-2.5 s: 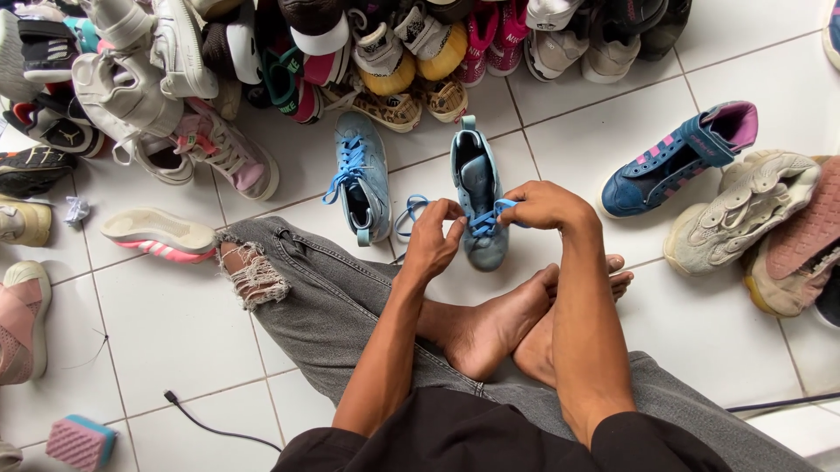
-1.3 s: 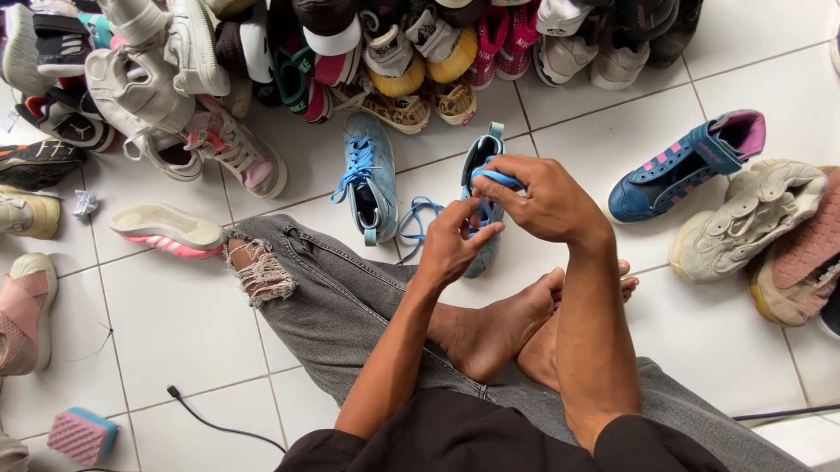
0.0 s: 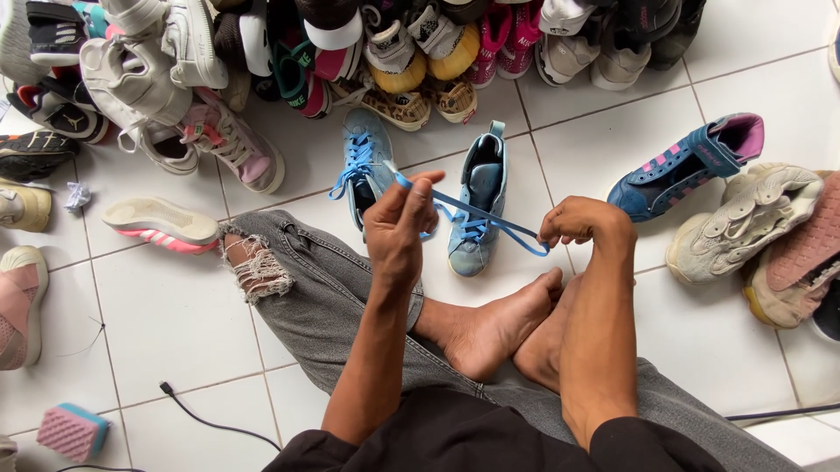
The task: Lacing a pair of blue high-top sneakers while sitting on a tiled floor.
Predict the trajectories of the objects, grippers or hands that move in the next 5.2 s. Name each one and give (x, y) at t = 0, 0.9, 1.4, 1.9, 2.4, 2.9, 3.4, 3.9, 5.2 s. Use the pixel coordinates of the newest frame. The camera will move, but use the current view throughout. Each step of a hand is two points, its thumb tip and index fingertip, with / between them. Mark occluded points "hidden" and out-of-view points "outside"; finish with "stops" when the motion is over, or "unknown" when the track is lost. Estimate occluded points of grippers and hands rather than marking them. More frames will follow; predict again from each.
blue shoelace: (475, 215) (480, 217) (472, 232) (469, 231) (470, 231) (474, 232) (470, 228) (467, 225) (449, 217)
left hand: (423, 185)/(438, 172) (498, 223)/(502, 229) (451, 209)/(456, 202) (451, 209)/(456, 200) (457, 212)/(459, 205) (461, 214)/(460, 207) (458, 209)/(456, 201) (441, 205)/(444, 206) (411, 211)/(412, 216)
right hand: (542, 236)/(539, 240) (484, 204)/(476, 196) (484, 210)/(480, 217) (472, 211)/(466, 215) (472, 206)/(470, 210) (476, 204)/(469, 208) (469, 204)/(461, 210) stops

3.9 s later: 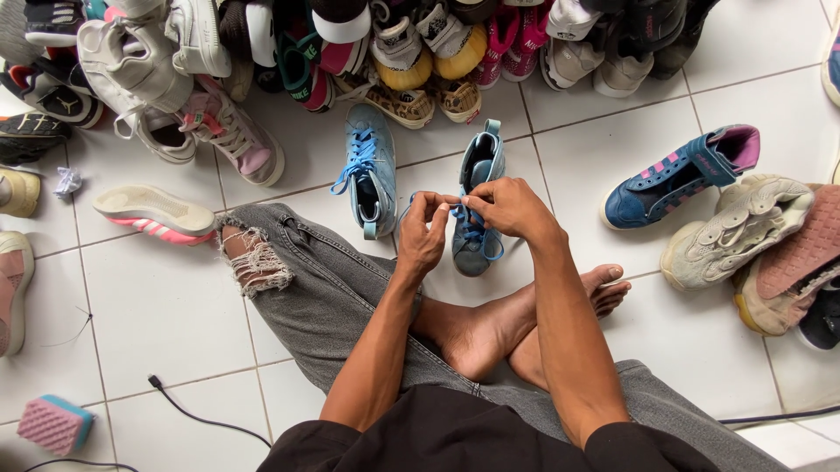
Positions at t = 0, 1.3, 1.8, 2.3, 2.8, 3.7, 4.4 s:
blue shoelace: (470, 226) (453, 217) (470, 224) (462, 218) (453, 215) (459, 222) (451, 222)
left hand: (444, 204)/(447, 205) (416, 209)/(416, 214) (460, 206)/(446, 200) (443, 211)/(445, 220) (416, 197)/(417, 206) (445, 207)/(443, 210) (439, 225)/(440, 225)
right hand: (468, 201)/(464, 210) (469, 202)/(464, 212) (480, 206)/(474, 216) (464, 202)/(466, 213) (480, 201)/(477, 213) (466, 202)/(470, 211) (467, 222)/(458, 217)

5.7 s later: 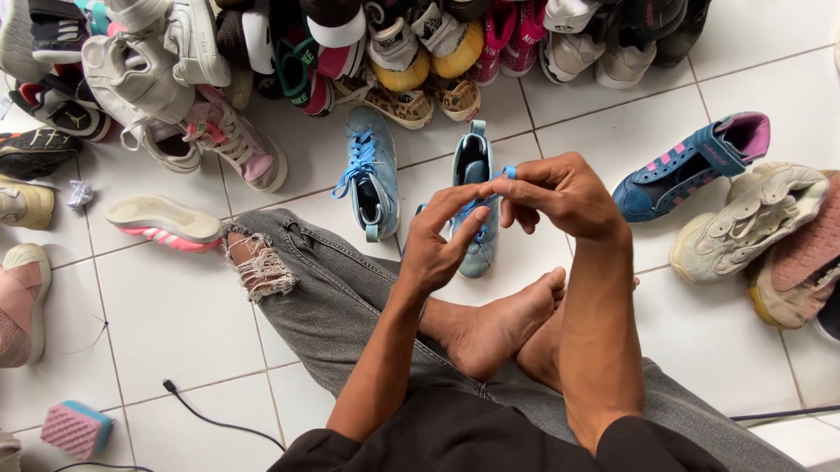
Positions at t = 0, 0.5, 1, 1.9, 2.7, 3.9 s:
blue shoelace: (475, 212) (474, 219) (458, 221) (471, 224) (429, 208) (427, 211)
left hand: (485, 211)/(492, 187) (434, 255)/(433, 265) (467, 185)/(482, 178) (479, 210)/(486, 201) (469, 207)/(476, 200) (467, 215)/(467, 221)
right hand: (495, 186)/(495, 210) (539, 149)/(521, 154) (457, 214)/(451, 220) (493, 204)/(488, 208) (485, 203)/(492, 206) (496, 201)/(492, 211)

